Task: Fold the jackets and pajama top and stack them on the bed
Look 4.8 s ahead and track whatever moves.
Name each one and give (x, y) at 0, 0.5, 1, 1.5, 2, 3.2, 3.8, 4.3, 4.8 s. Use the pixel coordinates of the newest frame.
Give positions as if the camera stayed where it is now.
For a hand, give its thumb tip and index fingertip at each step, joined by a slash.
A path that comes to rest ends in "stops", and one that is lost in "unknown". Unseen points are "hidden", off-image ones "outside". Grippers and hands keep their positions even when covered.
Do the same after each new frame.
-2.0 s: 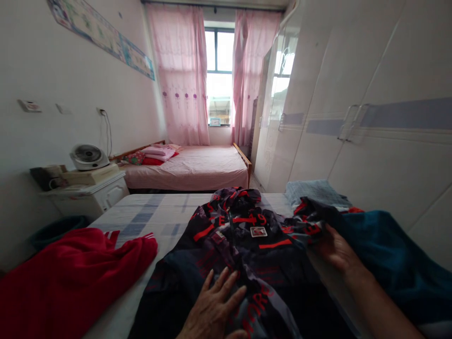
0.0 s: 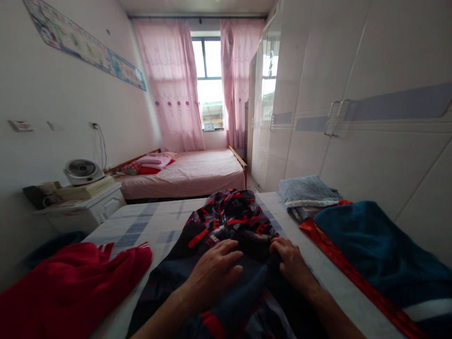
black hooded jacket with red print: (233, 264) (232, 252) (227, 242) (226, 240) (214, 235) (213, 246) (218, 260) (219, 331) outside
left hand: (241, 268)/(247, 258) (253, 257)/(253, 241) (263, 275)/(264, 259) unknown
right hand: (286, 264)/(271, 255) (285, 247)/(269, 244) (254, 207)/(254, 209) (244, 195)/(247, 194) (238, 201)/(241, 204) (227, 221)/(217, 220) (230, 212)/(229, 210) (255, 303)/(247, 286) (292, 269)/(296, 258)

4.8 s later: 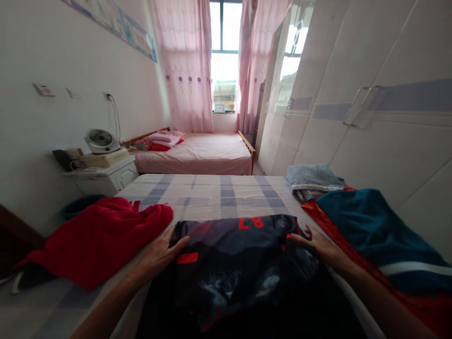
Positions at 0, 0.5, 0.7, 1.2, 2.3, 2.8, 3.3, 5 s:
black hooded jacket with red print: (239, 273) (243, 241) (238, 213) (233, 210) (233, 210) (230, 216) (230, 216) hidden
left hand: (185, 236)/(177, 226) (176, 191)/(173, 178) (183, 173)/(178, 162) (203, 219)/(215, 200) (223, 186)/(226, 184) (214, 191)/(210, 187) (196, 192)/(189, 189) unknown
right hand: (291, 231)/(295, 226) (306, 193)/(298, 193) (283, 175)/(280, 172) (270, 205)/(261, 192) (257, 192)/(250, 188) (245, 190)/(251, 187) (257, 190)/(265, 187) (255, 218)/(247, 210)

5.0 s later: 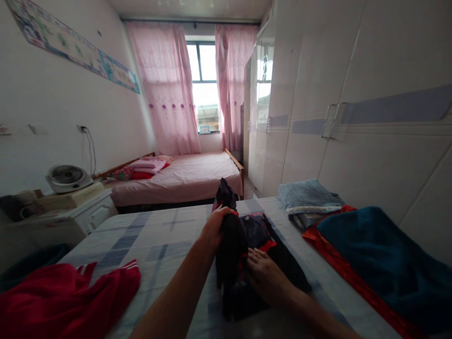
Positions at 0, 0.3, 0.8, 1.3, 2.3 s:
right hand: (250, 270)/(239, 258) (314, 234)/(307, 228) (237, 227)/(235, 216) (246, 266)/(241, 260) (271, 271)/(259, 260)

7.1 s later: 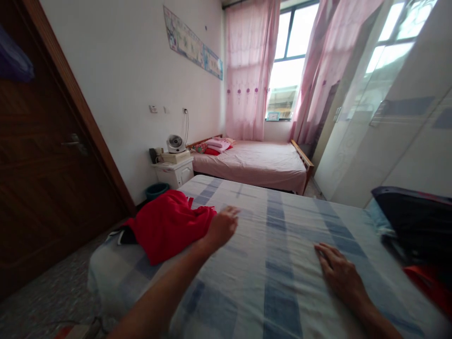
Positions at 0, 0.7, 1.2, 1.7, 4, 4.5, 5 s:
red zip jacket with navy sleeves: (168, 224) (218, 206) (334, 165) (239, 247) (249, 234) (241, 239) (244, 251)
right hand: (321, 256)/(314, 247) (321, 256)/(313, 247) (323, 256)/(313, 248) (321, 255)/(312, 246) (316, 180)/(311, 179) (315, 228)/(307, 228) (292, 254)/(293, 257)

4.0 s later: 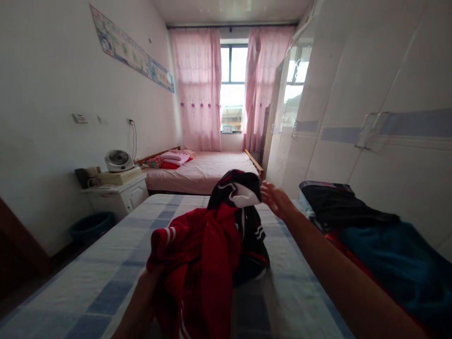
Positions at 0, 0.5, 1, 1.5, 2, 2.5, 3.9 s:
red zip jacket with navy sleeves: (212, 250) (206, 257) (210, 269) (219, 264) (218, 265) (230, 273) (270, 291)
left hand: (172, 262)/(173, 252) (179, 262)/(170, 243) (183, 258)/(175, 266) (191, 262)/(193, 264) (194, 275)/(205, 257) (202, 248)/(201, 247) (247, 240)/(241, 231)
right hand: (262, 185)/(259, 184) (268, 226)/(262, 227) (254, 255)/(256, 257) (252, 213)/(249, 211) (236, 215)/(232, 218) (302, 243)/(304, 236) unknown

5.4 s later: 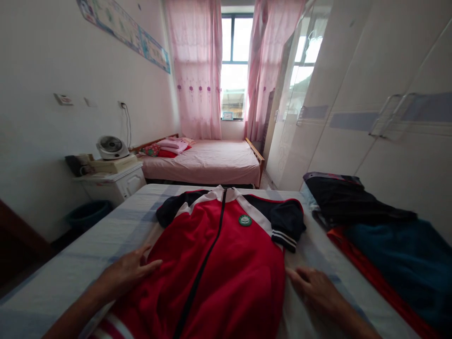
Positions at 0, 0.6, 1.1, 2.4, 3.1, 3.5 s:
red zip jacket with navy sleeves: (219, 259) (212, 273) (232, 272) (233, 238) (238, 252) (239, 272)
right hand: (287, 277)/(285, 282) (264, 298)/(251, 280) (324, 293)/(316, 280) (281, 186)/(283, 187) (314, 256)/(313, 243) (311, 276)/(303, 258)

